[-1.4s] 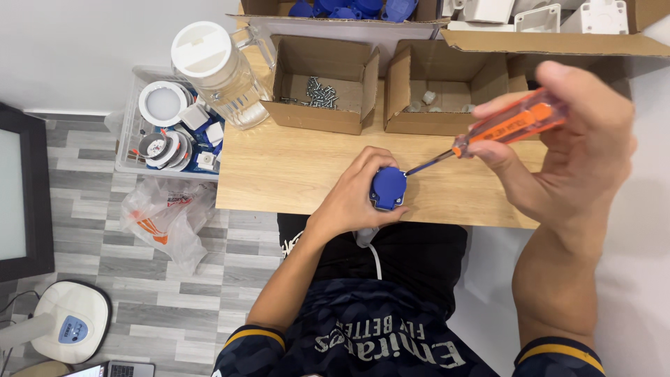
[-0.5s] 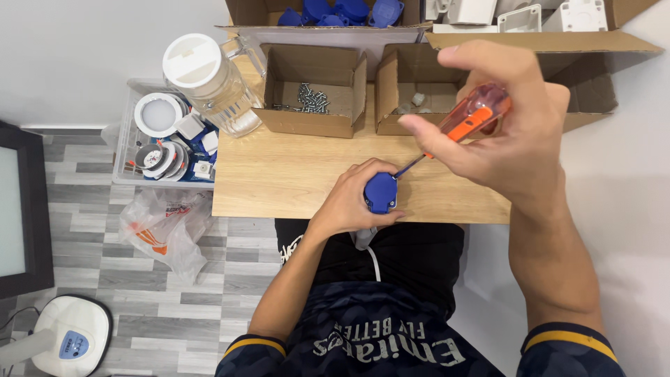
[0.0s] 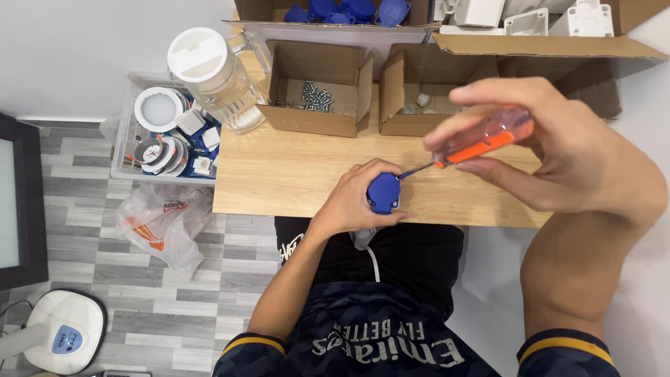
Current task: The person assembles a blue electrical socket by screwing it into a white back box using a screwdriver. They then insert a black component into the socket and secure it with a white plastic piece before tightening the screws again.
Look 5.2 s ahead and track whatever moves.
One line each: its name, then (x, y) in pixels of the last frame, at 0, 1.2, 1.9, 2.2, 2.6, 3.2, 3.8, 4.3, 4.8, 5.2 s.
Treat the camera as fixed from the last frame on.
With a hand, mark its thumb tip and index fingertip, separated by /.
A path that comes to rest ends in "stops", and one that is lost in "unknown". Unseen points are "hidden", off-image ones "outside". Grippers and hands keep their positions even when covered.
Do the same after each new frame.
orange-handled screwdriver: (469, 145) (453, 120) (447, 128) (446, 131) (447, 130) (445, 143) (449, 128) (449, 147) (440, 142) (446, 149)
right hand: (469, 165)/(459, 93) (453, 139)/(461, 64) (407, 119)/(456, 80) (388, 129)/(452, 73) (442, 147)/(448, 83) (396, 126)/(464, 91) (441, 146)/(454, 81) (397, 144)/(460, 100) (395, 151)/(444, 99) (447, 159)/(443, 112)

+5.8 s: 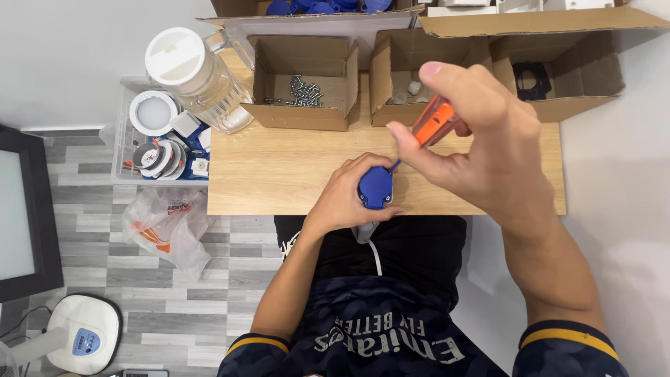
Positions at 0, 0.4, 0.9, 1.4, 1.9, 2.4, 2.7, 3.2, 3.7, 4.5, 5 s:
orange-handled screwdriver: (427, 128) (419, 133) (419, 130) (415, 130) (424, 118) (423, 118) (425, 137) (424, 137) (421, 147) (423, 131) (417, 145)
right hand: (393, 119)/(433, 81) (419, 143)/(423, 93) (389, 131)/(421, 78) (408, 146)/(415, 80) (397, 105)/(427, 65) (421, 129)/(415, 70) (404, 151)/(412, 101) (391, 120)/(414, 98) (416, 157)/(390, 115) (389, 133)/(411, 95) (415, 158)/(406, 123)

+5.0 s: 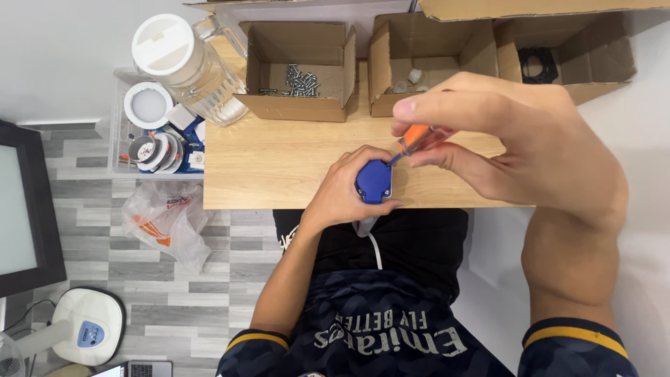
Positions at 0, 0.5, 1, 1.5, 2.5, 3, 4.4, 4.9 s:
orange-handled screwdriver: (416, 137) (425, 135) (411, 145) (406, 114) (550, 149) (461, 152) (432, 149) (447, 146)
blue socket with white back box: (374, 181) (374, 181) (375, 184) (377, 183) (356, 166) (273, 171) (300, 144) (345, 124)
left hand: (400, 206)/(391, 162) (400, 195)/(386, 161) (400, 187)/(368, 163) (403, 193)/(370, 163) (385, 176)/(349, 145) (294, 181)/(256, 147) (266, 146)/(287, 116) (352, 163)/(343, 141)
right hand: (413, 151)/(403, 113) (395, 140)/(403, 91) (382, 143)/(398, 93) (390, 139)/(386, 128) (551, 141)/(516, 140) (464, 154)/(451, 166) (428, 158)/(421, 162) (443, 147)/(435, 174)

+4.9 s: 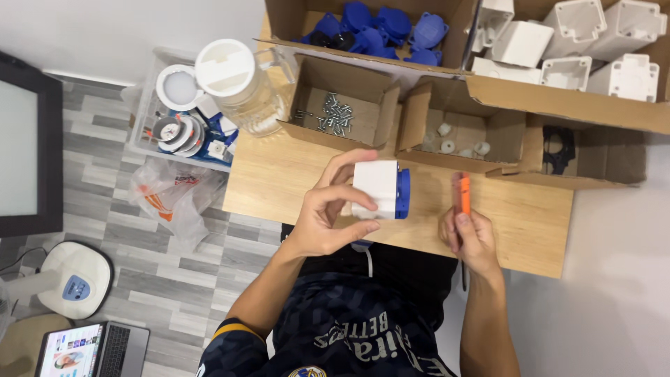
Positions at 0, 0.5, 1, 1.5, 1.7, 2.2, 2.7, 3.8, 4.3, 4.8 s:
orange-handled screwdriver: (463, 209) (441, 213) (451, 225) (454, 206) (456, 201) (456, 205) (451, 203) (442, 206) (430, 212) (467, 206)
blue socket with white back box: (380, 190) (403, 207) (410, 216) (379, 215) (354, 207) (158, 210) (166, 142) hidden hidden hidden
left hand: (379, 225)/(376, 206) (401, 234)/(411, 198) (380, 254)/(389, 176) (378, 243)/(383, 183) (367, 245)/(361, 180) (100, 209)/(162, 178) (139, 136)/(158, 128) unknown
right hand: (459, 210)/(446, 232) (439, 223)/(422, 220) (412, 243)/(428, 206) (459, 215)/(427, 196) (461, 201)/(430, 199) (462, 200)/(428, 204) (457, 196)/(424, 201) (449, 201)/(415, 202) (426, 220)/(424, 199) (451, 207)/(459, 190)

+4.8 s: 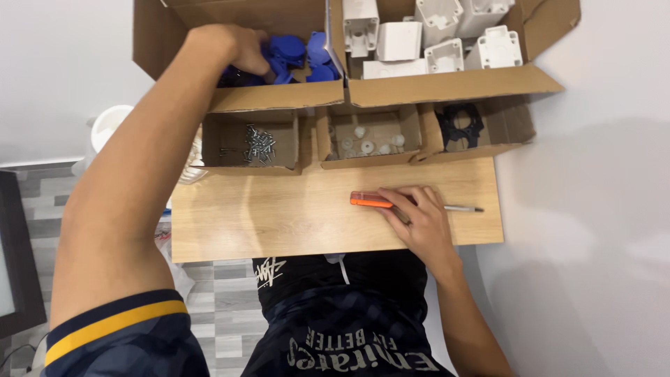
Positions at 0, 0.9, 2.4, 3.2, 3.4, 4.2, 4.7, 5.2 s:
orange-handled screwdriver: (393, 202) (398, 198) (408, 200) stops
black gasket: hidden hidden hidden (393, 229) (338, 240) (328, 227) (313, 203) (316, 202)
right hand: (379, 207)/(380, 190) (386, 207)/(390, 188) (488, 117)/(495, 115) (410, 231)/(412, 223) (361, 242)/(359, 233) (333, 241)/(329, 236) (327, 212)/(319, 211) (332, 211)/(322, 208)

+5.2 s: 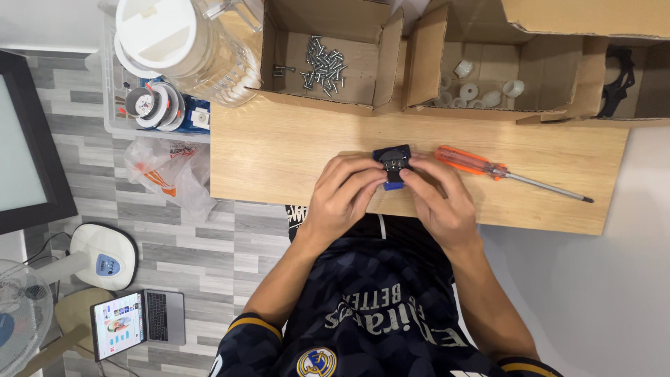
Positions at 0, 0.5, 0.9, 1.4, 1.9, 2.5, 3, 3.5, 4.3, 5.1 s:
blue socket with black terminal core: (393, 167) (392, 168) (391, 169) (390, 171) (390, 174) (396, 177) (399, 182) (393, 188) (381, 185) (337, 160)
black gasket: (393, 161) (392, 164) (392, 167) (390, 172) (390, 175) (396, 176) (400, 181) (394, 189) (381, 186) (337, 162)
left hand: (383, 174)/(388, 171) (383, 177)/(386, 173) (382, 176)/(382, 173) (376, 182)/(375, 182) (379, 189)/(378, 188) (397, 190)/(398, 174) (405, 195)/(408, 170) (403, 199)/(411, 172) (386, 199)/(393, 163) (334, 184)/(324, 132)
right hand: (408, 174)/(399, 169) (403, 175)/(396, 167) (400, 179)/(399, 174) (413, 176)/(401, 182) (410, 182)/(400, 187) (417, 170)/(413, 162) (416, 175)/(413, 173) (422, 174)/(422, 166) outside (427, 191)/(421, 169)

